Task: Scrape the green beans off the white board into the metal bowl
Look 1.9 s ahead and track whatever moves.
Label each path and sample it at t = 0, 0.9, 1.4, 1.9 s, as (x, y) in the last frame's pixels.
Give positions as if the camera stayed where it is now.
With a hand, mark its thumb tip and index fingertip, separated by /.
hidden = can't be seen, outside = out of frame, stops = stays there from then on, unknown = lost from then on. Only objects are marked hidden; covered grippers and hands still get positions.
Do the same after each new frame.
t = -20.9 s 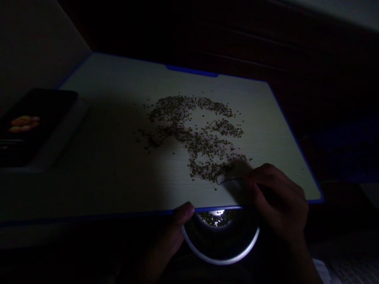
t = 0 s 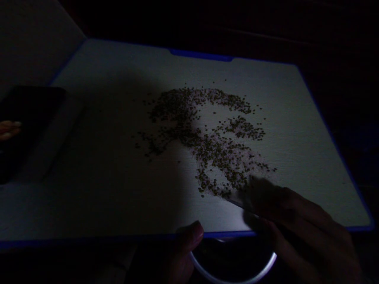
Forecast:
small clear plastic scraper: (240, 202) (237, 208) (232, 231) (230, 214)
left hand: (191, 225)/(196, 214) (188, 222)/(194, 212) (193, 224)/(198, 227) (189, 225)/(196, 225)
right hand: (267, 226)/(257, 211) (269, 231)/(259, 218) (270, 242)/(255, 239) (269, 233)/(252, 224)

